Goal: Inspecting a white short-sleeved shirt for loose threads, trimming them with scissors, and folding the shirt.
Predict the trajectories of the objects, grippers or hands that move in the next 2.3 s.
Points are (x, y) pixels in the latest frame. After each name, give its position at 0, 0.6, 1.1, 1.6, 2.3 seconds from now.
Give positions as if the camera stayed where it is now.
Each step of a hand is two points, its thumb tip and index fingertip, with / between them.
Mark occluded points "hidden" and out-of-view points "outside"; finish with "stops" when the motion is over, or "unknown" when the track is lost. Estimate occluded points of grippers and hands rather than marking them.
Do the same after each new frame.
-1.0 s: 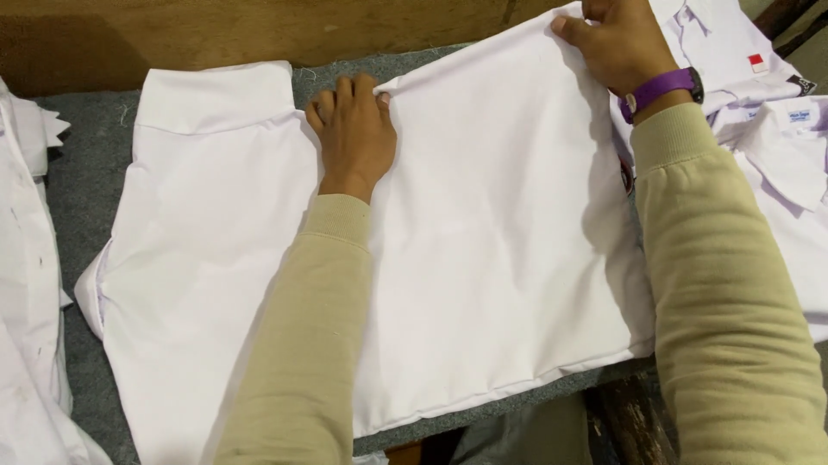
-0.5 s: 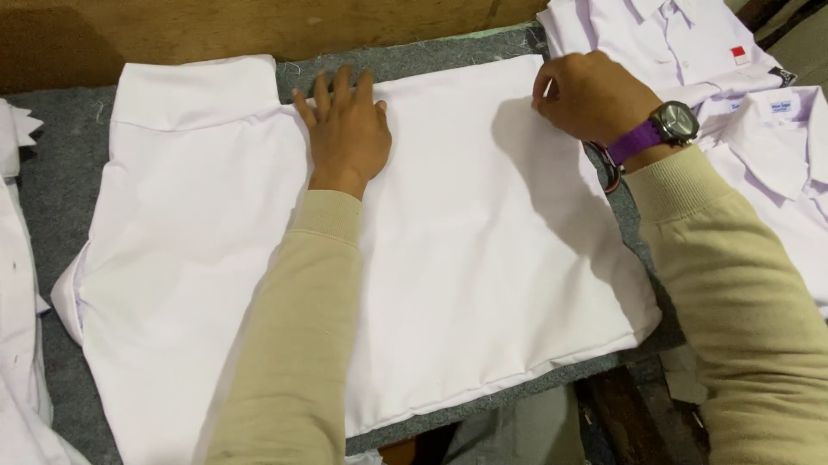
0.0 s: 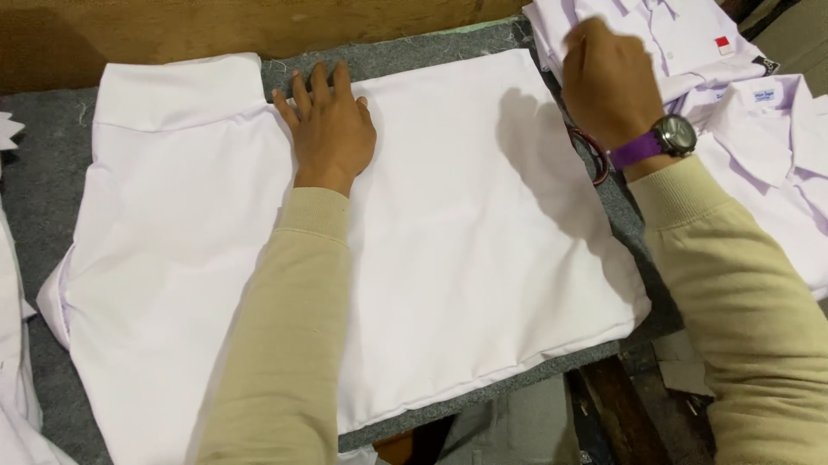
left hand: (358, 101)/(341, 67) (398, 109)/(406, 57) (406, 116)/(391, 78) stops
right hand: (571, 59)/(565, 71) (548, 162)/(604, 173) (567, 154)/(590, 149) (613, 245)/(607, 259) (590, 194)/(585, 222)

